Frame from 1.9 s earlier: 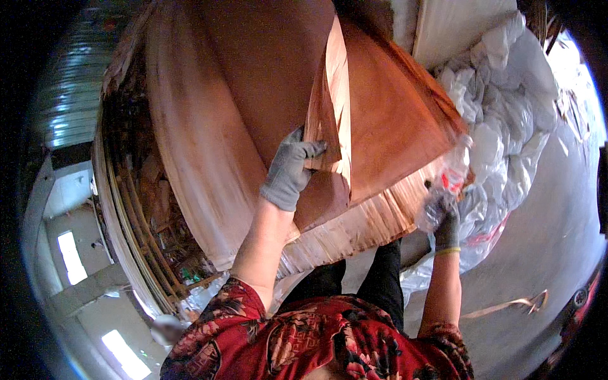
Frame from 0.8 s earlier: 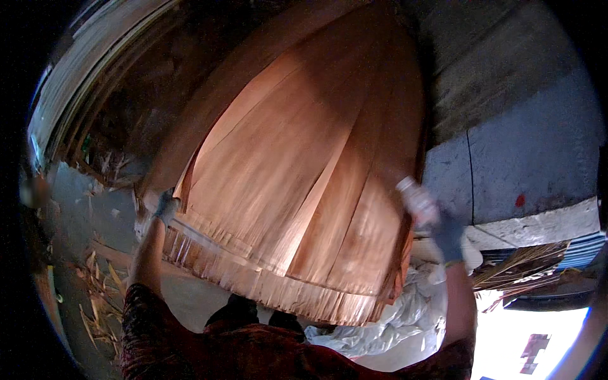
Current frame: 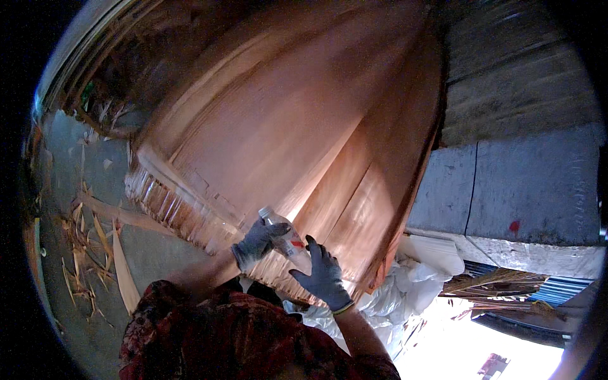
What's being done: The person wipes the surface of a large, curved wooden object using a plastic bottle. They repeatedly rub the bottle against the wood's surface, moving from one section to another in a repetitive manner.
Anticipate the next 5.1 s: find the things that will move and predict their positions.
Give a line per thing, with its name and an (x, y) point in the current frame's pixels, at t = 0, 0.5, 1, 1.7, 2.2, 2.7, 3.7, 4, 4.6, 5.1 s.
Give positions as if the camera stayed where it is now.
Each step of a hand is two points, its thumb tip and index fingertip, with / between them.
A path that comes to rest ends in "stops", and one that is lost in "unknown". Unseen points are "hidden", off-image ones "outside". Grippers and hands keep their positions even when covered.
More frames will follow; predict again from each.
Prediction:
clear plastic bottle with red label: (286, 239) (365, 193) (512, 170) (443, 227) (435, 272) (346, 208) (313, 240) (312, 261) (482, 221) (332, 280)
left hand: (286, 226)/(286, 221) (231, 232)/(221, 223) (189, 241)/(184, 235) (192, 242)/(186, 234) (206, 245)/(198, 233) (209, 250)/(204, 237) (313, 246)/(318, 234) (313, 268)/(318, 256) (267, 252)/(257, 237) (252, 267)/(250, 251)
right hand: (294, 270)/(307, 240) (378, 218)/(390, 202) (498, 186)/(510, 184) (449, 250)/(461, 233) (435, 292)/(446, 279) (373, 222)/(386, 208) (326, 269)/(341, 255) (309, 293)/(318, 269) (468, 233)/(474, 231) (327, 295)/(331, 292)

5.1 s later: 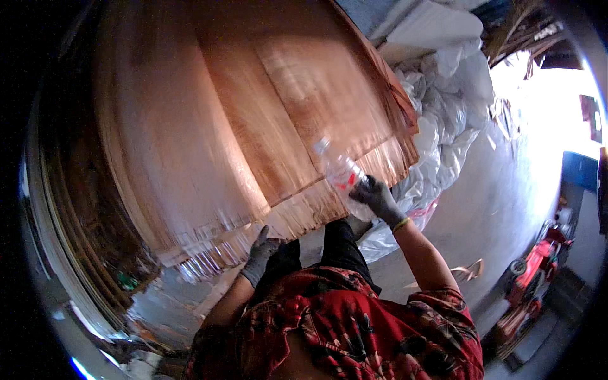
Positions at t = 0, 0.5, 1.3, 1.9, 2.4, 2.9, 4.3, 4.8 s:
clear plastic bottle with red label: (344, 177) (355, 151) (324, 168) (351, 183) (320, 192) outside hidden hidden
thin wood veneer sheet: (299, 95) (299, 95) (284, 74) (264, 76) (167, 132) (182, 137) (170, 122) (172, 135)
left hand: (274, 241)/(267, 228) (308, 209)/(295, 194) (358, 111)/(326, 92) (271, 142)/(273, 132) (152, 233)/(146, 224) (178, 236)/(172, 234) (190, 212)/(171, 224) (193, 220)/(169, 231)
right hand: (355, 196)/(357, 188) (355, 160)/(352, 158) (331, 183)/(335, 169) (355, 198)/(354, 185) (334, 209)/(332, 175) outside unknown

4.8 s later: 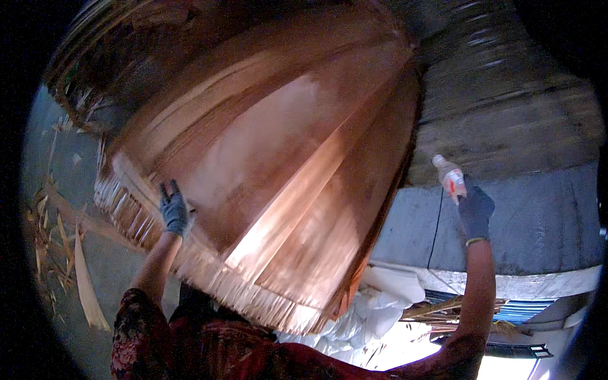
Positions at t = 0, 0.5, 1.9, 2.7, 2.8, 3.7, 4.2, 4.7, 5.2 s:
clear plastic bottle with red label: (453, 181) (341, 265) (374, 233) (267, 287) (268, 287) (273, 276) (311, 311) (315, 296) (314, 294)
thin wood veneer sheet: (266, 161) (246, 186) (252, 178) (263, 165) stops
left hand: (196, 210)/(172, 181) (247, 275)/(244, 248) (221, 246)/(216, 247) (268, 287)/(269, 274) (268, 287)/(267, 274) (280, 283)/(275, 272) (281, 302)/(277, 289) (264, 303)/(256, 289) (269, 305)/(261, 290)
right hand: (458, 193)/(464, 177) (369, 280)/(364, 258) (375, 244)/(385, 230) (271, 302)/(263, 292) (271, 302)/(261, 293) (260, 301)/(276, 289) (302, 315)/(305, 310) (310, 294)/(307, 296) (309, 292)/(304, 295)

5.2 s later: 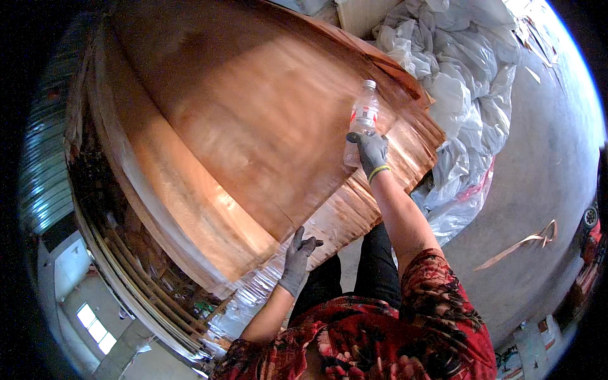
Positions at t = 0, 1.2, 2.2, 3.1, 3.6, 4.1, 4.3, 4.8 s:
clear plastic bottle with red label: (362, 122) (274, 263) (58, 109) (252, 300) (325, 209) (154, 1) (295, 189) (182, 262)
thin wood veneer sheet: (266, 119) (186, 176) (161, 219) stops
left hand: (312, 239)/(303, 228) (186, 250)/(189, 244) (254, 296)/(246, 299) (246, 297)/(248, 282) (279, 297)/(274, 288) (317, 316)/(317, 314) (327, 316)/(328, 314) (350, 326)/(354, 323)
right hand: (349, 136)/(362, 135) (289, 288)/(281, 253) unknown

